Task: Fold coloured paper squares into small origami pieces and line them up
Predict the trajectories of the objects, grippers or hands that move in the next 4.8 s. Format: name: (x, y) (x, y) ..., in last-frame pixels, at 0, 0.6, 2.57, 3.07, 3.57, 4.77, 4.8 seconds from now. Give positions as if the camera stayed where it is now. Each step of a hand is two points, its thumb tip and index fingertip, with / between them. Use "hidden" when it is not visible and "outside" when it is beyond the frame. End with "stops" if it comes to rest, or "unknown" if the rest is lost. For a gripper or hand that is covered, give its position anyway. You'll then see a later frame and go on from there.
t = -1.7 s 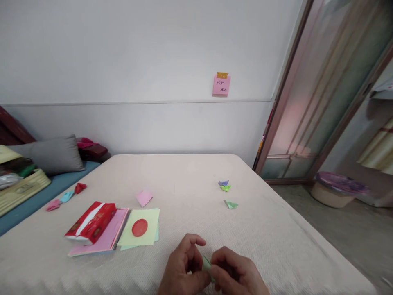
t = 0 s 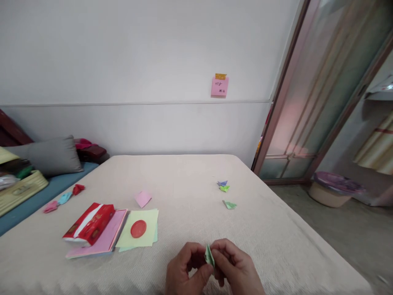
light green origami paper: (209, 256) (208, 257) (209, 256) (204, 257) (203, 262) (207, 263) (207, 263)
left hand: (212, 263)/(210, 256) (204, 258)/(206, 253) (207, 256)/(203, 252) (205, 264)/(203, 261) (201, 266)/(203, 260) (205, 264)/(206, 261) (205, 264)/(206, 261)
right hand: (210, 249)/(212, 255) (208, 259)/(204, 255) unknown

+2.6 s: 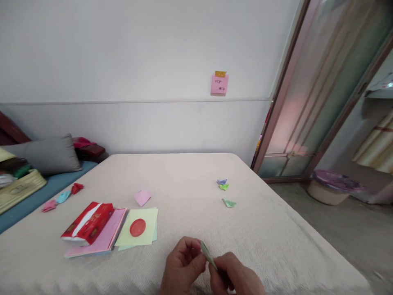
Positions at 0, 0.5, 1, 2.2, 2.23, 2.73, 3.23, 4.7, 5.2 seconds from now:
light green origami paper: (208, 255) (203, 256) (202, 260) (206, 262) (206, 262) (205, 257) (205, 251) hidden (210, 257)
left hand: (206, 254)/(202, 251) (204, 263)/(202, 260) (200, 265)/(203, 259) (204, 263)/(206, 260) (204, 263)/(206, 260) (202, 250)/(200, 252) (199, 245)/(198, 252) unknown

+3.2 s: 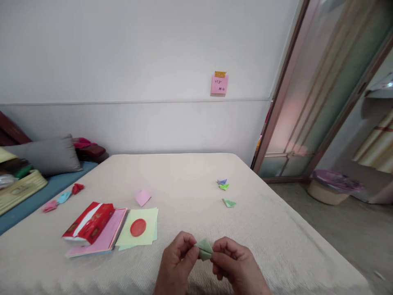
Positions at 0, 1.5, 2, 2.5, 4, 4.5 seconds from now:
light green origami paper: (204, 250) hidden (209, 256) (214, 257) (210, 248) (204, 249)

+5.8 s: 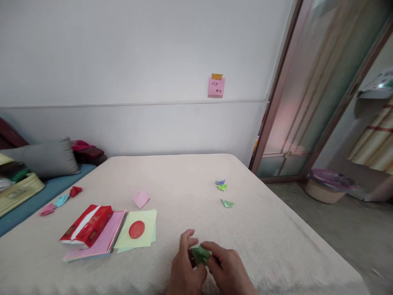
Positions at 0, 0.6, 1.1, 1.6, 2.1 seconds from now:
left hand: (200, 261)/(192, 232) (199, 253)/(189, 237) (195, 256)/(189, 238) (197, 258)/(194, 241) (201, 253)/(203, 249)
right hand: (210, 255)/(197, 250) (209, 265)/(194, 249) (209, 259)/(198, 250) (207, 260)/(199, 256) (207, 254)/(204, 266)

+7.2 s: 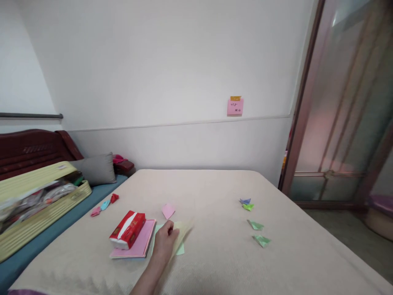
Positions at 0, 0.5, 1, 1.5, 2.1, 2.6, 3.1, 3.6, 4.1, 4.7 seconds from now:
pale yellow paper square: (181, 235) (218, 251) (233, 253) (233, 250) (236, 253) (237, 262) (237, 267) (235, 242) (236, 255) (232, 252)
left hand: (179, 226)/(176, 234) (199, 233)/(198, 229) (222, 245)/(221, 239) (219, 242)/(225, 241) (217, 241)/(220, 240) (219, 248)/(221, 244) (216, 247)/(219, 247) (222, 243)/(222, 253) (230, 253)/(230, 265) (229, 253)/(231, 271)

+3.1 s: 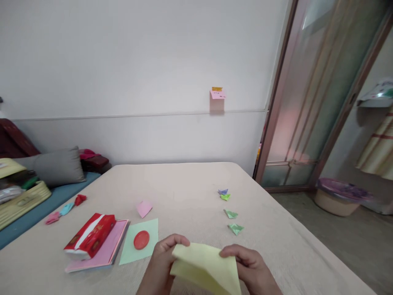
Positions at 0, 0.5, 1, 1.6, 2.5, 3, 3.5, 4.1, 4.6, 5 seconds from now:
pale yellow paper square: (206, 264) (207, 236) (207, 249) (203, 248) (209, 250) (204, 241) (212, 252) (211, 248) (208, 249) (213, 254)
left hand: (186, 245)/(189, 245) (193, 240)/(193, 249) (201, 248)/(200, 261) (199, 250)/(200, 268) (209, 261)/(214, 280) (204, 256)/(206, 260) (202, 253)/(206, 252) (207, 260)/(211, 263) (205, 255)/(195, 237) (210, 263)/(201, 238)
right hand: (223, 261)/(222, 258) (221, 244)/(222, 258) (217, 255)/(216, 246) (218, 270)/(216, 263) (221, 251)/(231, 261) (217, 257)/(219, 246) (217, 252)/(213, 244) (222, 257)/(224, 270) (217, 256)/(229, 260) (218, 260)/(219, 237)

